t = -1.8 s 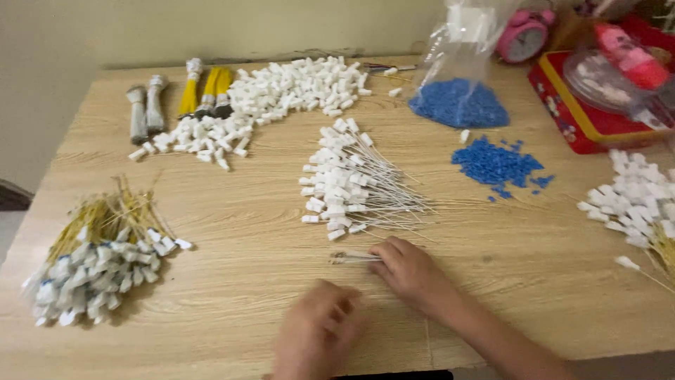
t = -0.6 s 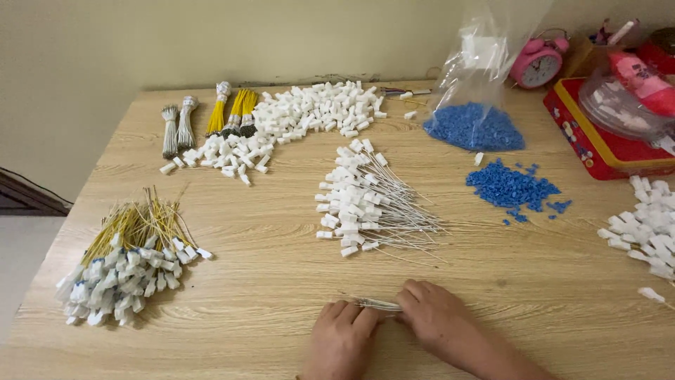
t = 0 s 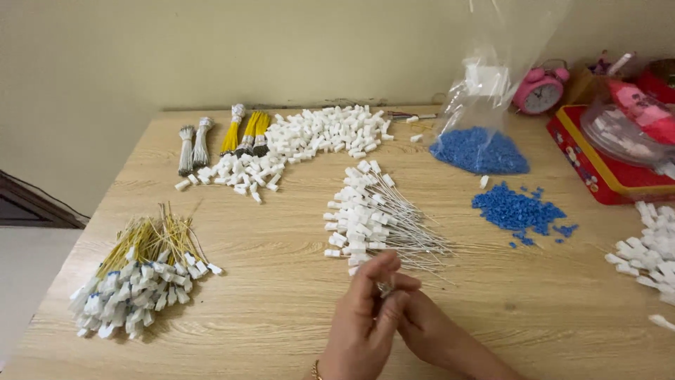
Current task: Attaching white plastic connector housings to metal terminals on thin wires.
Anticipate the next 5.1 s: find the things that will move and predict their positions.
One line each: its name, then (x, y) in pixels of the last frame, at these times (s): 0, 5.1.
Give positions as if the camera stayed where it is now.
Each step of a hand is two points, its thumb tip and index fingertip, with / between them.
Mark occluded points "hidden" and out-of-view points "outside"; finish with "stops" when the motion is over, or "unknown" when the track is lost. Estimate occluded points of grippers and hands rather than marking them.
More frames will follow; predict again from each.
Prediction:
left hand: (401, 297)/(383, 251) (249, 228)/(232, 221)

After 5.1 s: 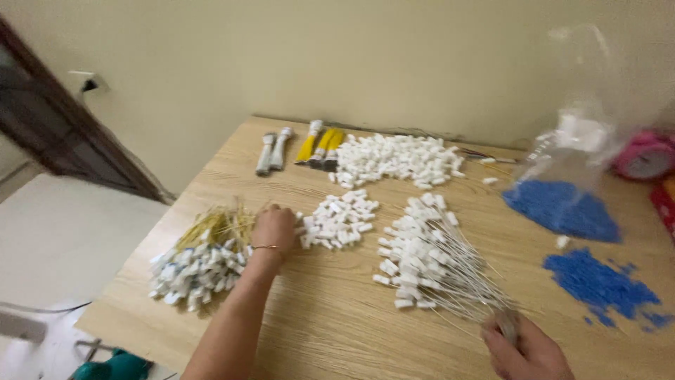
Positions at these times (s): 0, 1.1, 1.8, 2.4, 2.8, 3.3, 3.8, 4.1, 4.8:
bunch of thin grey wires: hidden (446, 312) (443, 310) (447, 306) (492, 274) (485, 294) (461, 295) (461, 307) (460, 304)
white connector housing: hidden (415, 305) (420, 308) (429, 303) (420, 325) stops
white connector housing: hidden hidden hidden hidden hidden hidden (402, 271) (427, 299) (417, 294)
left hand: (303, 230)/(289, 221) (403, 306)/(411, 297) (404, 302)/(416, 297) (416, 296)/(425, 294) (395, 273)/(396, 262) (304, 215)/(303, 203) (388, 274)/(396, 266) (424, 302)/(429, 300) (408, 292)/(421, 285)

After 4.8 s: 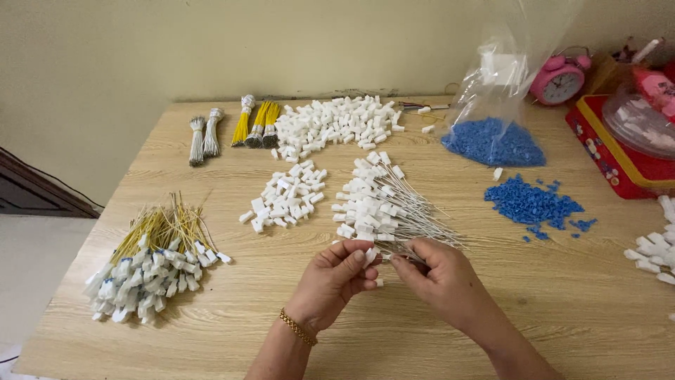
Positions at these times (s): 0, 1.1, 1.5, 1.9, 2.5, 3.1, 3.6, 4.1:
white connector housing: (370, 255) (377, 255) (378, 256) (379, 258) (373, 290) stops
white connector housing: hidden hidden hidden hidden hidden (287, 221) (382, 263) (386, 260)
left hand: (360, 255)/(371, 246) (362, 251)/(366, 247) (364, 253)/(367, 249) (368, 256)/(367, 251) (247, 220)/(239, 205) (280, 232)/(279, 224) (376, 268)/(383, 256) (379, 262)/(385, 260)
right hand: (396, 263)/(399, 263) (394, 264)/(397, 258) (395, 264)/(399, 253) (394, 267)/(395, 255) (401, 256)/(400, 249) (402, 256)/(401, 253) (399, 264)/(400, 264) (396, 266)/(398, 268)

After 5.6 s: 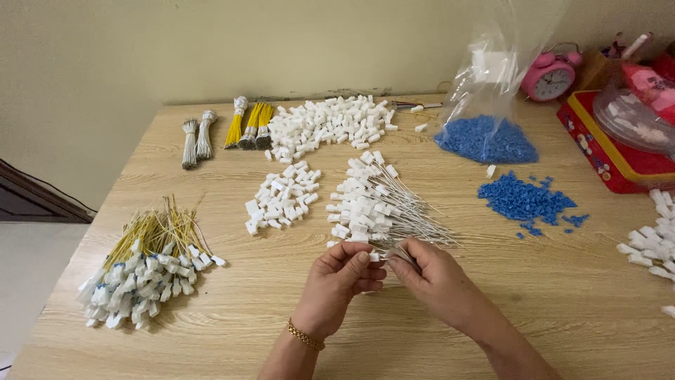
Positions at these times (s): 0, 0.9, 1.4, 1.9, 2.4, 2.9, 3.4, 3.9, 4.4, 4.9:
bunch of thin grey wires: (404, 255) (389, 252) (405, 242) (406, 252) (403, 252) (406, 250) (404, 253) (399, 252) (398, 255) (400, 249)
white connector housing: (374, 256) (364, 247) hidden hidden hidden hidden hidden hidden hidden hidden
white connector housing: hidden hidden hidden (375, 254) (375, 269) (376, 263) (366, 252) (371, 254) (376, 256) hidden
left hand: (363, 255)/(371, 251) (348, 244)/(344, 235) (258, 226)/(256, 215) (369, 253)/(374, 249) (372, 252)/(376, 257) (366, 248)/(372, 252) (352, 241)/(361, 243) (358, 245)/(363, 246) (365, 247)/(370, 248) (256, 232)/(244, 217)
right hand: (389, 262)/(399, 269) (386, 263)/(390, 262) (400, 249)/(400, 244) (392, 260)/(397, 264) (389, 258)/(389, 264) (391, 256)/(388, 257) (389, 260)/(393, 264) (388, 262)/(393, 259) (388, 261)/(396, 261) (394, 259)/(392, 254)

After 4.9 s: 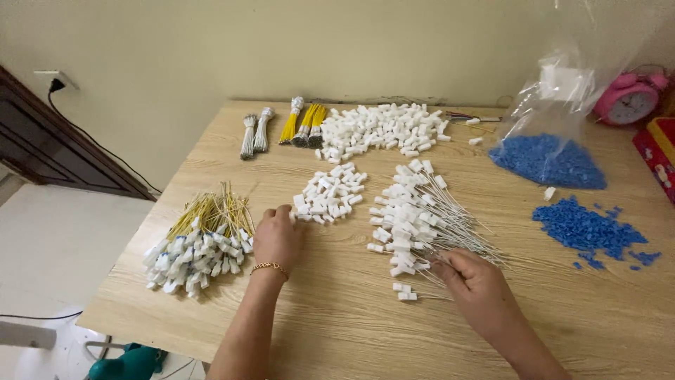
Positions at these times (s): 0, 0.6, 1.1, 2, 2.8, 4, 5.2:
bunch of thin grey wires: (441, 259) (450, 260) (449, 263) (442, 266) (450, 249) (449, 270) (448, 265)
white connector housing: hidden (384, 240) (411, 261) (420, 265) hidden hidden hidden
left hand: (299, 225)/(290, 209) (369, 245)/(377, 238) (401, 261)/(413, 254) (411, 262)/(419, 259) (308, 220)/(305, 215) (418, 265)/(424, 265) (399, 249)/(410, 252)
right hand: (434, 269)/(432, 263) (433, 267)/(429, 263) (435, 270)/(439, 278) (433, 273)/(437, 274) (449, 260)/(448, 257) (431, 272)/(437, 279) (434, 274)/(441, 276)

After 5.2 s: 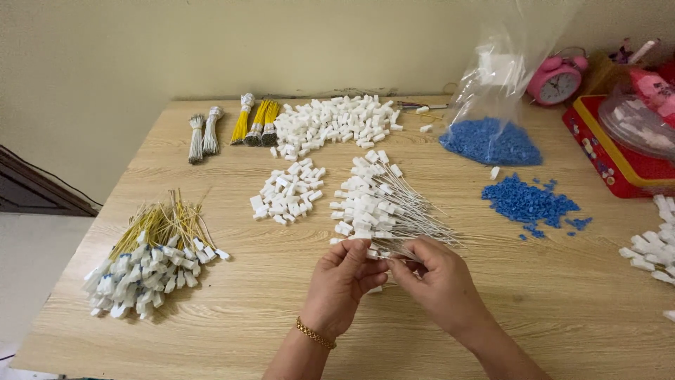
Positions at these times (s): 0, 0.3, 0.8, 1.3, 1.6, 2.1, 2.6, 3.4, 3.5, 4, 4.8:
bunch of thin grey wires: (405, 253) (406, 252) (405, 251) (404, 254) (397, 255) (415, 240) (414, 252) (413, 254) (413, 254) (409, 259) (403, 258)
white connector housing: (372, 252) (373, 249) (371, 251) (379, 255) (383, 259) (367, 276) (367, 276) hidden hidden hidden hidden
white connector housing: hidden hidden hidden hidden hidden hidden (303, 216) (373, 252) (372, 251) (372, 253) (376, 257)
left hand: (358, 243)/(370, 245) (360, 247)/(367, 240) (360, 250)/(366, 240) (368, 254)/(372, 246) (372, 255)/(374, 247) (275, 217)/(272, 201) (305, 224)/(299, 214) (369, 252)/(369, 243) (367, 251)/(369, 242) (364, 251)/(367, 243) (376, 259)/(374, 252)
right hand: (393, 264)/(399, 265) (395, 265)/(401, 260) (396, 265)/(399, 256) (392, 265)/(396, 262) (392, 266)/(396, 262) (410, 249)/(408, 240) (403, 256)/(402, 252) (402, 261)/(402, 264) (401, 262)/(404, 267) (397, 266)/(401, 272) (394, 265)/(401, 268)

